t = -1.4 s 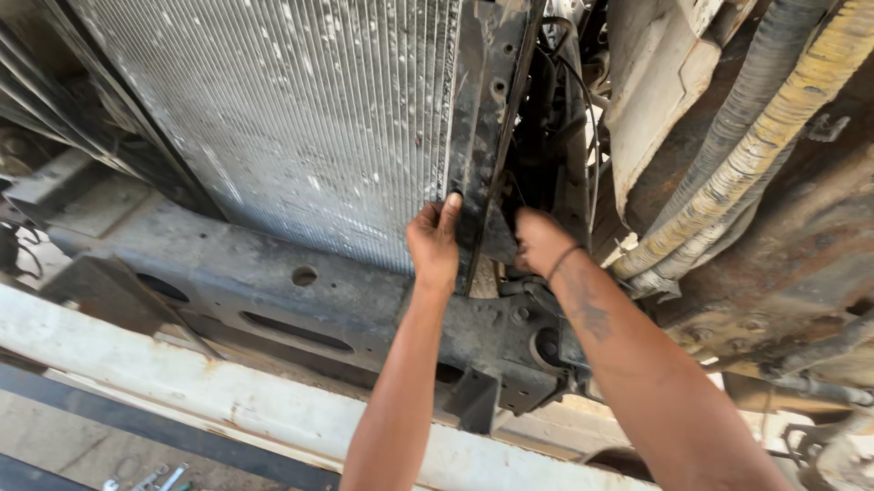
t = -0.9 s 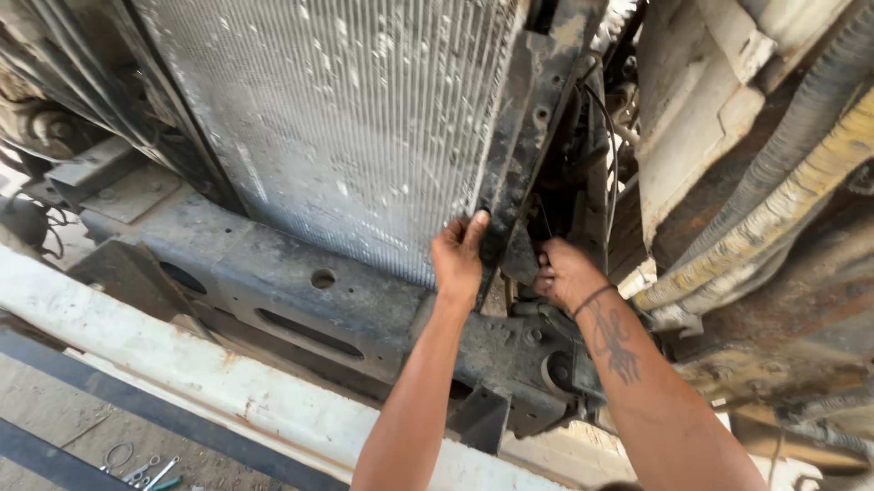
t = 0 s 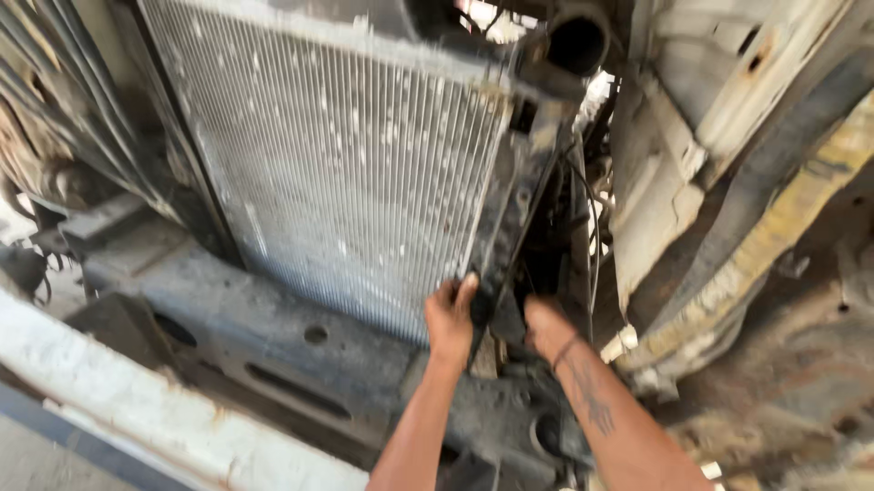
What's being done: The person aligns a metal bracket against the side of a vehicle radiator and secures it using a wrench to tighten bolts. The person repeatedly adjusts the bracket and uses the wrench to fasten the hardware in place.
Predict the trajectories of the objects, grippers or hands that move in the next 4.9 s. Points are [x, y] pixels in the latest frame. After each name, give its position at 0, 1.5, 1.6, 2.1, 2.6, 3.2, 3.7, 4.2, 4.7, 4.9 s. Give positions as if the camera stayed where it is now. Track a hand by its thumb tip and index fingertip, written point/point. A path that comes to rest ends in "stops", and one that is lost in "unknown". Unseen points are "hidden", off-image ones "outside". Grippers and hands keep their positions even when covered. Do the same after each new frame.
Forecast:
dark metal bracket: [509, 314] [511, 296] [511, 296] [511, 296] [511, 296] [511, 296] [511, 296] [499, 297] stops
left hand: [475, 278]/[467, 304] [465, 280]/[468, 293] [461, 279]/[468, 287] [456, 279]/[462, 286] [458, 277]/[465, 283] [457, 278]/[463, 291] stops
right hand: [521, 304]/[511, 309] [438, 370]/[439, 360] [439, 369]/[442, 361] [433, 377]/[433, 353] [441, 366]/[442, 352] [427, 369]/[429, 357] [511, 364]/[509, 359] [511, 310]/[511, 307] stops

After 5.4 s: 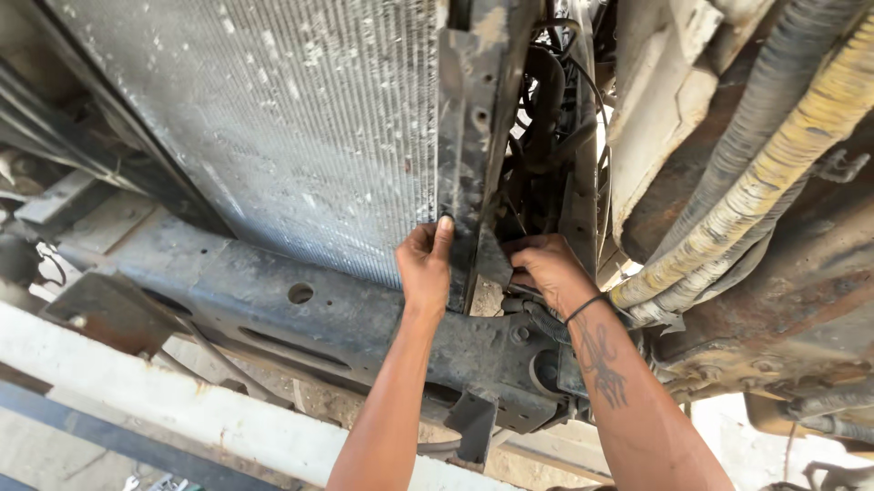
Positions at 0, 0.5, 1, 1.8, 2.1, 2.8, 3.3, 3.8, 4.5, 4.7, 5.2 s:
right hand: [513, 260]/[502, 250] [514, 260]/[512, 256] [523, 253]/[527, 247] [516, 253]/[523, 250] [513, 247]/[514, 248] [517, 250]/[530, 241] [518, 250]/[523, 244] [521, 241]/[536, 241] [521, 245]/[532, 241] [522, 241]/[535, 240] [526, 249]/[534, 242]

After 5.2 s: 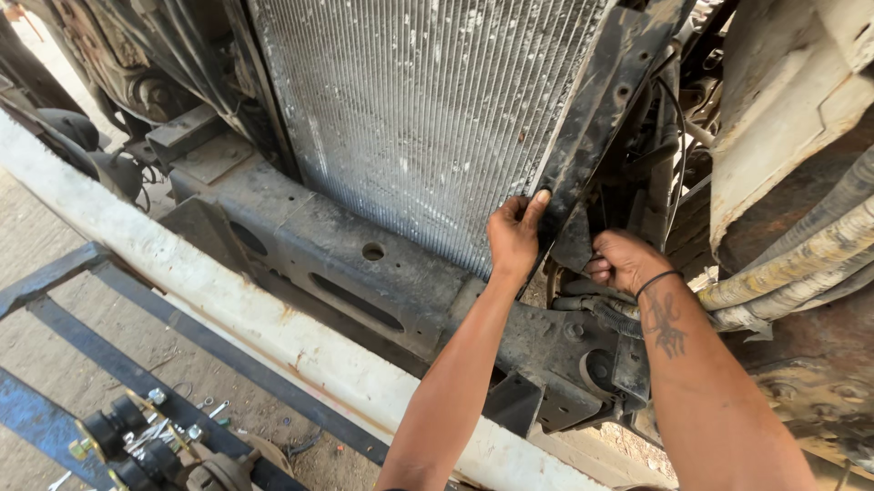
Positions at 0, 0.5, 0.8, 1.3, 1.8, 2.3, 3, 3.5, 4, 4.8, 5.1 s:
left hand: [545, 195]/[537, 213] [544, 196]/[541, 217] [543, 196]/[541, 220] [541, 195]/[537, 223] [543, 192]/[539, 217] [543, 193]/[537, 220] [545, 196]/[543, 221] [547, 196]/[541, 224] [547, 196]/[538, 226] [539, 197]/[524, 227] [542, 197]/[523, 228]
right hand: [593, 249]/[603, 244] [588, 241]/[596, 245] [585, 247]/[589, 247] [588, 240]/[586, 242] [586, 247]/[575, 242] [583, 251]/[571, 247] [583, 247]/[583, 245] stops

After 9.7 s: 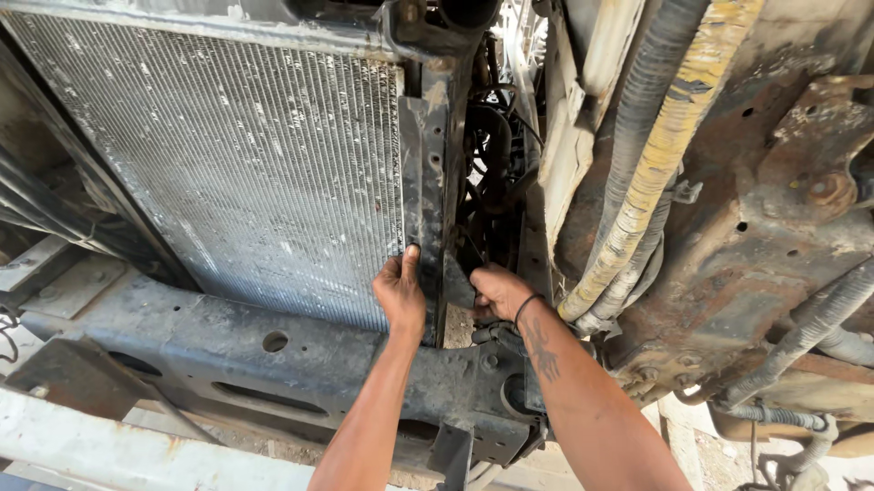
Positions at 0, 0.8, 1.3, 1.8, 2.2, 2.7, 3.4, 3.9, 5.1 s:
dark metal bracket: [459, 277] [457, 276] [456, 277] [454, 276] [449, 265] [435, 274] [449, 268] [450, 267] [436, 266]
right hand: [473, 283]/[466, 283] [470, 282]/[465, 284] [472, 280]/[473, 281] [466, 273]/[464, 283] [480, 261]/[472, 274] [467, 275]/[459, 291] [467, 274]/[463, 276] [457, 267]/[460, 272] [449, 261]/[458, 279]

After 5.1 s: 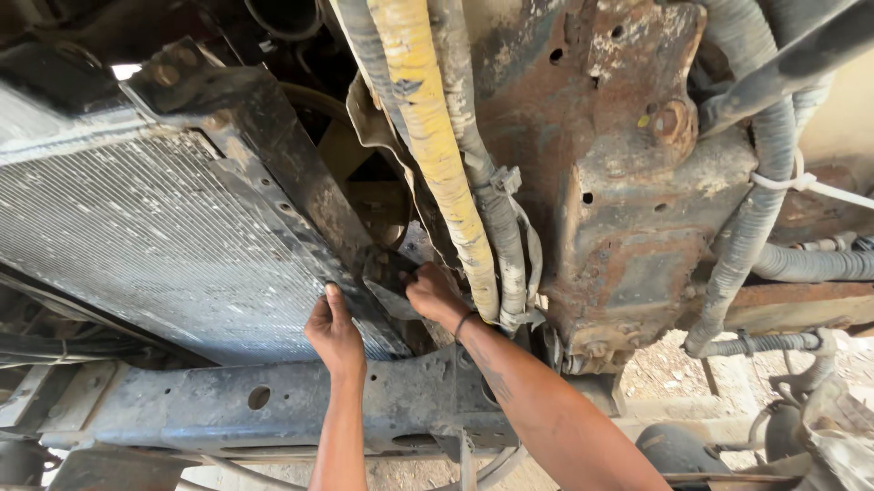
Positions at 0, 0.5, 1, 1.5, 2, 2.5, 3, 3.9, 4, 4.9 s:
dark metal bracket: [392, 284] [398, 284] [396, 286] [394, 283] [398, 282] stops
right hand: [402, 275]/[419, 289] [414, 283]/[412, 291] [413, 288]/[411, 286] [408, 277]/[417, 291] [402, 275]/[419, 291] [416, 279]/[419, 283] [421, 284]/[419, 288] [422, 285]/[421, 295] [424, 284]/[426, 297] [416, 282]/[422, 299]

